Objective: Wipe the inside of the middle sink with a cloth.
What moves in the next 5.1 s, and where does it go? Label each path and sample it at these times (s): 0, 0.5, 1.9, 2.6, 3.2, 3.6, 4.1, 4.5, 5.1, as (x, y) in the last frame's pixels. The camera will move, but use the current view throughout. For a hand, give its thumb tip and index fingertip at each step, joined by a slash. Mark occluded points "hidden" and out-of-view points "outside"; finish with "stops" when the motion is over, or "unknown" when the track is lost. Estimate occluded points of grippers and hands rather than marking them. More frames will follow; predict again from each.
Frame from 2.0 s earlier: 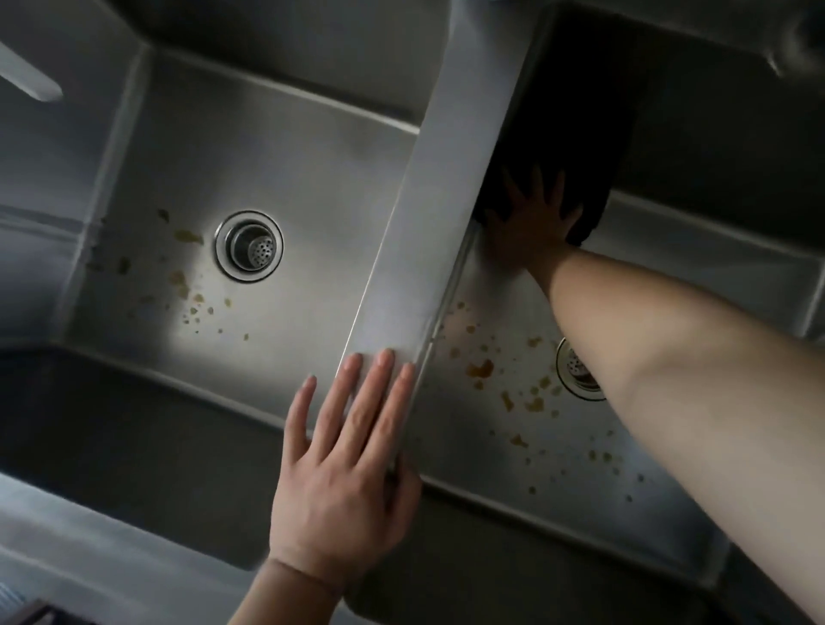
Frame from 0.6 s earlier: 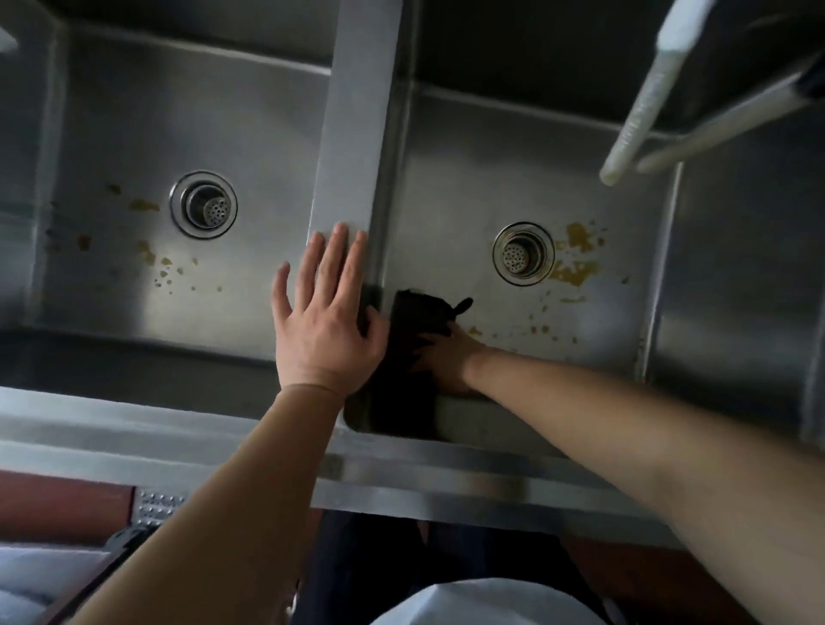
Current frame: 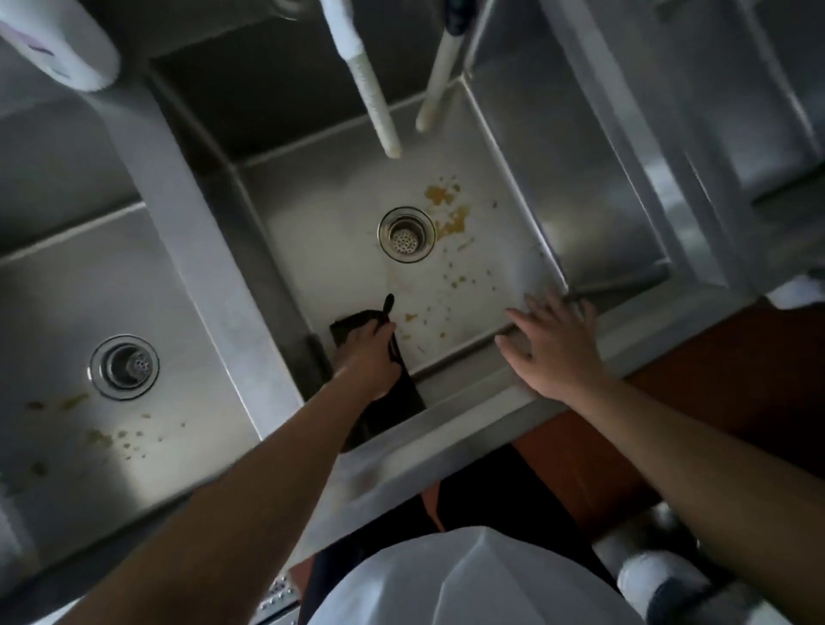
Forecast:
dark gray cleaning cloth: (366, 343) (379, 336) (494, 268) (516, 233) (522, 285) (500, 196) (448, 246) (476, 184) (466, 186)
left hand: (394, 361)/(390, 320) (393, 368)/(375, 323) (482, 308)/(495, 270) (393, 293)/(347, 266) (400, 283)/(349, 266) stops
right hand: (499, 336)/(508, 315) (481, 333)/(487, 303) (491, 341)/(494, 319) (465, 307)/(484, 265) (514, 265)/(544, 268) (470, 198)/(482, 169) (438, 257)/(434, 229) (460, 183)/(474, 158) (453, 181)/(464, 153)

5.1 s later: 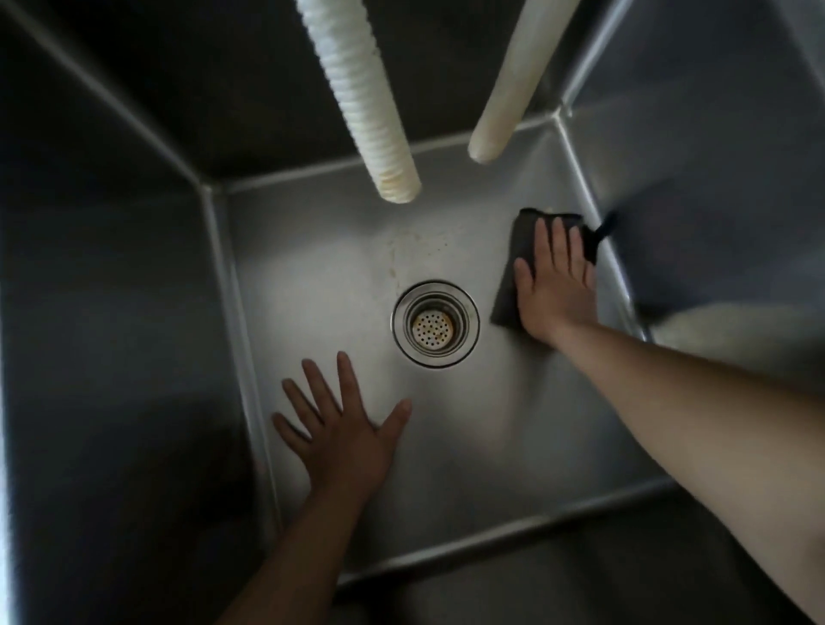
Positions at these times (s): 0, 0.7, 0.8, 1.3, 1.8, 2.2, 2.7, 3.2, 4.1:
dark gray cleaning cloth: (543, 267) (402, 266) (437, 250) (496, 191) (337, 313) (451, 370) (370, 523) outside outside
left hand: (407, 401)/(337, 356) (408, 399)/(339, 355) (409, 399)/(340, 354) (406, 396)/(338, 355) (404, 449)/(347, 386) (341, 492)/(321, 424) outside outside outside
right hand: (522, 256)/(545, 218) (392, 298)/(373, 255) (416, 278)/(410, 232) (468, 192)/(496, 159) (327, 343)/(321, 289) (454, 406)/(432, 347) (379, 524)/(360, 495) outside outside

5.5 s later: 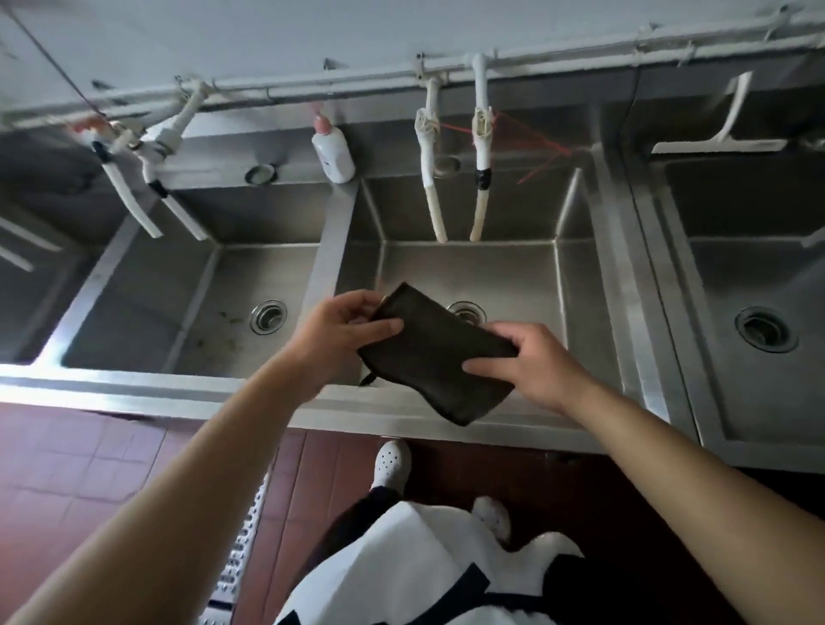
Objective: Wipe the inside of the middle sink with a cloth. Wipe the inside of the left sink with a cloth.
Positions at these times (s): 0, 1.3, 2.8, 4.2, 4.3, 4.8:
dark gray cleaning cloth: (436, 354) (127, 351) (103, 238) (224, 337) (244, 341) (284, 357)
left hand: (399, 330)/(397, 312) (107, 351)/(106, 336) (56, 307)/(41, 293) (93, 329)/(82, 299) (104, 323)/(92, 291) (113, 322)/(91, 288)
right hand: (462, 368)/(457, 344) (145, 356)/(155, 328) (112, 248)/(112, 234) (234, 332)/(228, 323) (252, 336)/(249, 325) (276, 348)/(297, 343)

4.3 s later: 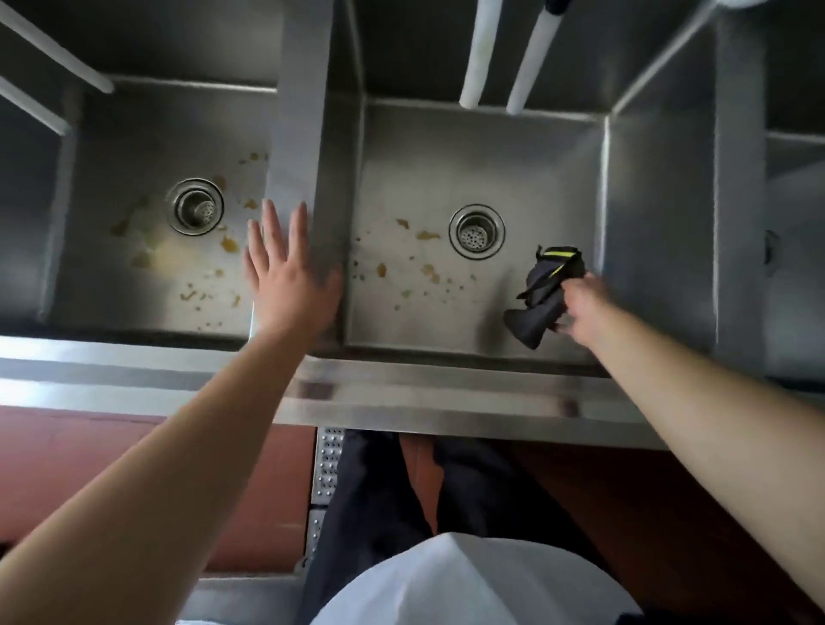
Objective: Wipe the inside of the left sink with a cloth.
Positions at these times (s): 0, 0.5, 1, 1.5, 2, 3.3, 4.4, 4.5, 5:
dark gray cleaning cloth: (544, 296) (540, 303) (391, 282) (390, 302) (388, 186) (387, 182) (568, 222) (557, 253) (440, 296)
left hand: (333, 271)/(298, 209) (342, 268)/(293, 202) (338, 272)/(291, 203) (336, 272)/(292, 203) (331, 276)/(292, 204) (333, 276)/(294, 207) (333, 277)/(294, 204) (334, 277)/(294, 205) (342, 269)/(323, 198)
right hand: (560, 289)/(555, 273) (531, 291)/(548, 280) (374, 300)/(369, 279) (408, 318)/(372, 315) (385, 206)/(377, 181) (372, 199)/(370, 171) (557, 231)/(559, 221) (547, 254)/(549, 243) (474, 293)/(457, 278)

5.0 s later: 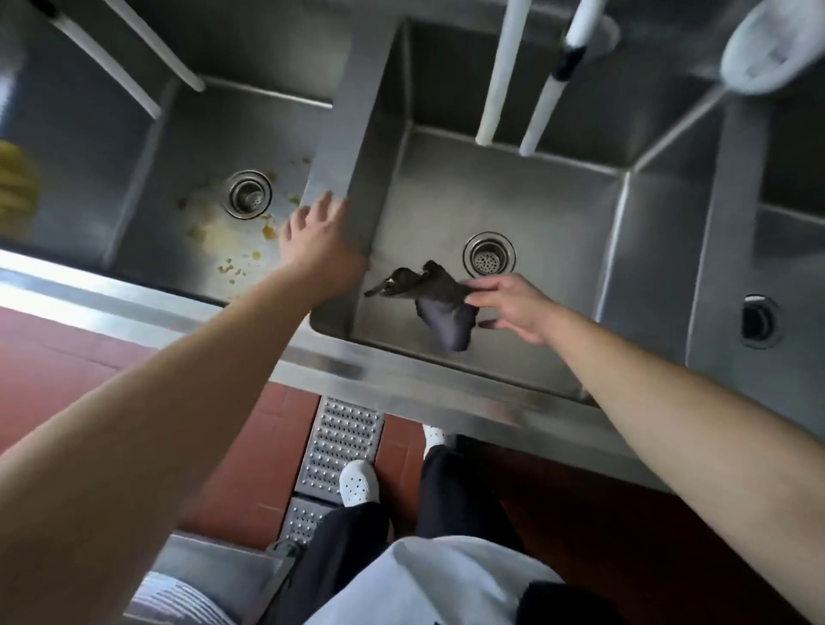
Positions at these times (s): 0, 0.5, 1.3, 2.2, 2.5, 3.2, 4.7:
dark gray cleaning cloth: (436, 302) (542, 359) (491, 393) (36, 342) (53, 208) (209, 113) (291, 210)
left hand: (355, 261)/(351, 202) (495, 337)/(534, 287) (452, 397)/(460, 328) (60, 335)/(98, 298) (56, 208)/(89, 187) (220, 128)/(225, 120) (288, 237)/(306, 225)
right hand: (466, 304)/(453, 288) (559, 321)/(543, 298) (477, 377)/(459, 337) (37, 276)/(74, 257) (230, 190)/(268, 181) (298, 122)/(326, 77) (303, 125)/(338, 94)

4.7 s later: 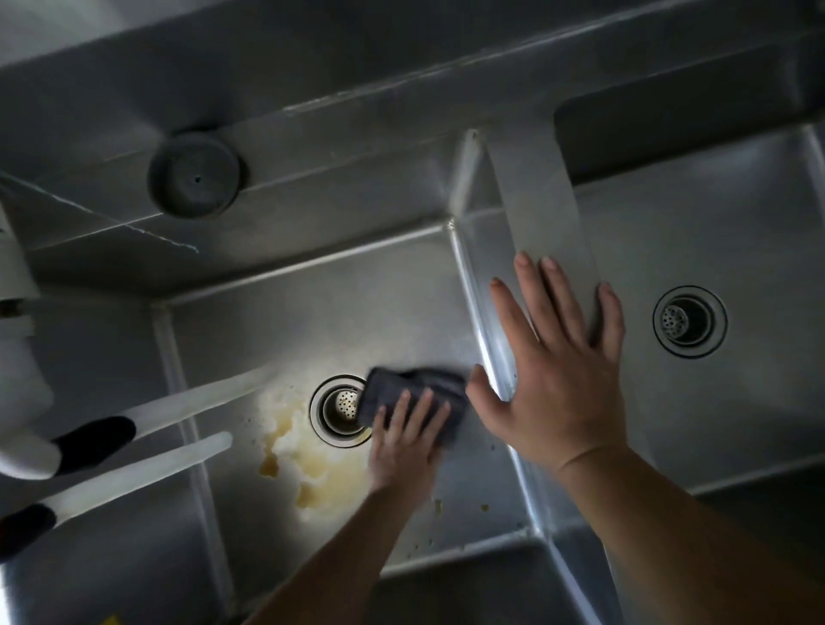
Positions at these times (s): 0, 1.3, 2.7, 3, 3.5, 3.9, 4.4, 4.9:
dark gray cleaning cloth: (412, 403) (452, 385) (425, 444) (390, 525) outside (346, 604) (291, 527) (327, 564)
left hand: (436, 444)/(435, 406) (478, 425)/(494, 396) (434, 495)/(458, 468) (353, 573)/(376, 568) outside outside outside outside
right hand: (482, 362)/(502, 281) (480, 368)/(502, 279) outside/(551, 587) outside/(542, 595) outside/(460, 601) (401, 567)/(357, 547) (318, 535)/(286, 516) (378, 533)/(330, 549)

